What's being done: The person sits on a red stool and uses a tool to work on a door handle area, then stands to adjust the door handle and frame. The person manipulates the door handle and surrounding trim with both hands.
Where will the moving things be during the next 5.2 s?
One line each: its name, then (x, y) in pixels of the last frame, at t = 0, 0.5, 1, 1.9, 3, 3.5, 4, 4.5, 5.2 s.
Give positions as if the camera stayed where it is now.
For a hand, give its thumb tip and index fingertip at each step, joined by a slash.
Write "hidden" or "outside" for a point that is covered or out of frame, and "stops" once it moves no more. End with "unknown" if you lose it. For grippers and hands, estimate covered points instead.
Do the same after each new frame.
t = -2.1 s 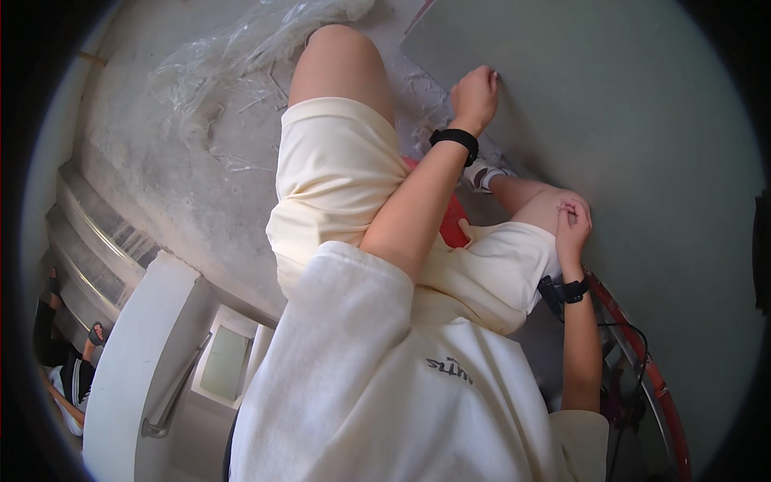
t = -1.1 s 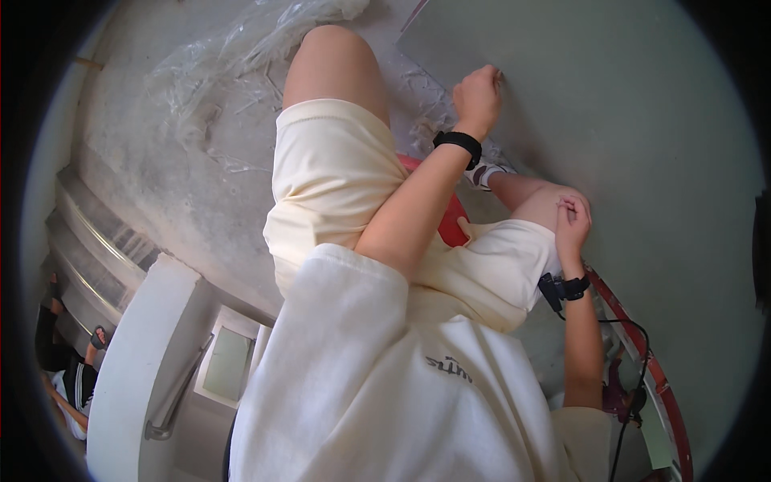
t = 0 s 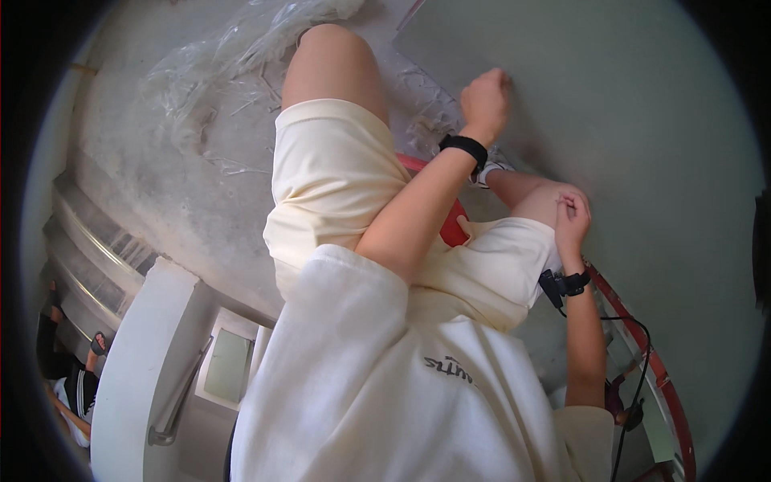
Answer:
left hand: (501, 81)/(502, 81) (497, 73)/(497, 77) (502, 80)/(501, 82) (496, 71)/(496, 76) (487, 69)/(486, 71) (496, 77)/(496, 76) stops

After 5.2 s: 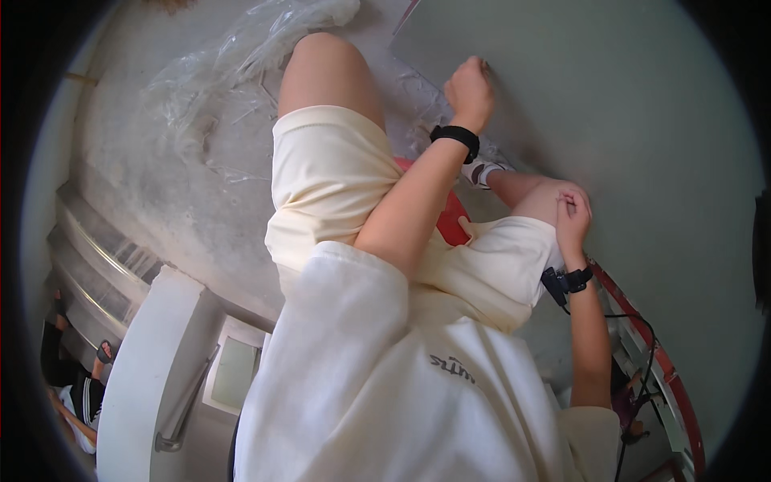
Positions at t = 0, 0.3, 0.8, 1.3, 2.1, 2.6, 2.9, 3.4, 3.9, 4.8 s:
left hand: (484, 72)/(486, 72) (486, 75)/(487, 74) (489, 78)/(489, 77) (489, 78)/(492, 77) (487, 73)/(488, 75) (494, 78)/(494, 77) (489, 75)/(490, 74) (486, 73)/(488, 73) (491, 75)/(493, 75) (508, 92)/(515, 95)

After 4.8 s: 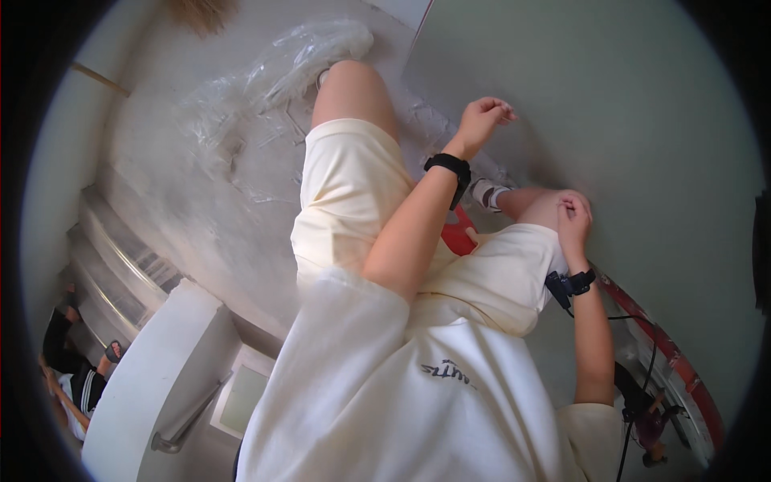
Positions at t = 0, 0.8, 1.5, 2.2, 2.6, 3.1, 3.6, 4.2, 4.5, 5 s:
left hand: (505, 106)/(512, 109) (598, 177)/(593, 203) (611, 226)/(614, 220) (479, 114)/(474, 115) (475, 91)/(470, 97) (476, 97)/(473, 103) stops
right hand: (562, 202)/(563, 198) (542, 190)/(542, 188) (540, 189)/(539, 187) (549, 195)/(549, 192) (556, 205)/(556, 202) stops

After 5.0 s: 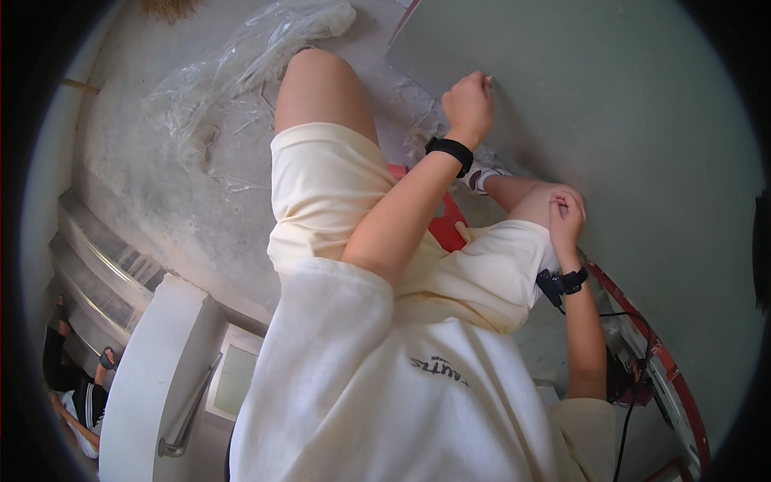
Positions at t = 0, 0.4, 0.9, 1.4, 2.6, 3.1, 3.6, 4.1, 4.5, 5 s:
left hand: (486, 79)/(481, 87) (483, 78)/(479, 88) (478, 74)/(475, 85) (479, 75)/(475, 85) (480, 76)/(475, 85) (477, 74)/(472, 82) (478, 74)/(473, 83) (480, 78)/(476, 84) (477, 78)/(471, 84) (470, 80)/(468, 85)

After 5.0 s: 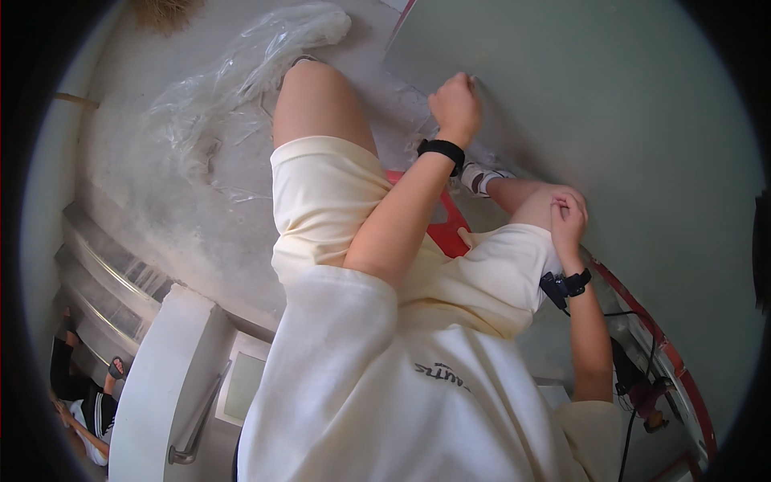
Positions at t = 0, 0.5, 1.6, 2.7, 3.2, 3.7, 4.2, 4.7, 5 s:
left hand: (468, 82)/(467, 87) (481, 106)/(482, 101) (393, 36)/(430, 40) (572, 52)/outside (548, 96)/(528, 3) unknown
right hand: (555, 202)/(556, 198) (555, 196)/(557, 192) (539, 177)/(540, 175) (603, 205)/(603, 199) (658, 36)/(688, 65) outside/(660, 49) outside/(626, 20) outside/(628, 18) outside/(640, 29)

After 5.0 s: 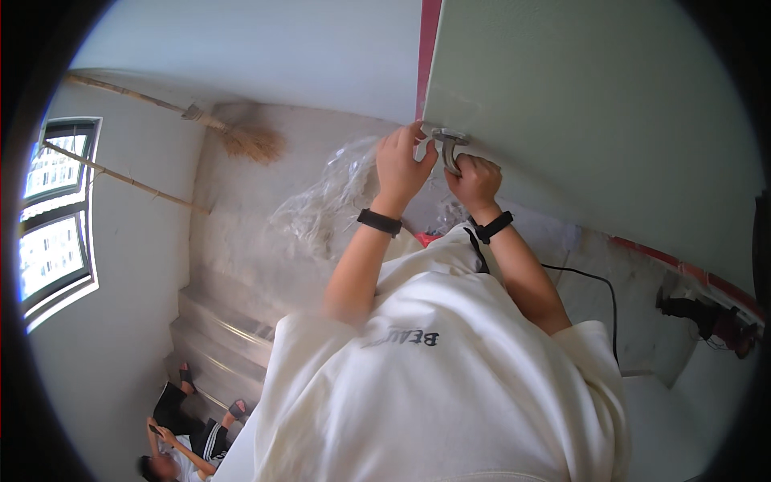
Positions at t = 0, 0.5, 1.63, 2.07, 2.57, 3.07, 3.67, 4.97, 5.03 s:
green door with metal lever handle: (602, 127) (614, 127) (619, 126) (616, 124) (643, 143) (687, 176) (659, 239) (596, 23) (597, 22)
left hand: (431, 143)/(428, 135) (465, 145)/(459, 141) (461, 146)/(449, 144) (460, 143)/(451, 144) (368, 249)/(359, 249) (414, 330)/(417, 333) (330, 274)/(334, 277) (427, 51)/outside (429, 41)/outside
right hand: (450, 166)/(462, 172) (451, 165)/(460, 171) (452, 166)/(458, 156) (451, 164)/(459, 158) (464, 168)/(476, 177) (493, 165)/(505, 169) (487, 192)/(497, 198) (330, 328)/(332, 329) (340, 337)/(342, 337)

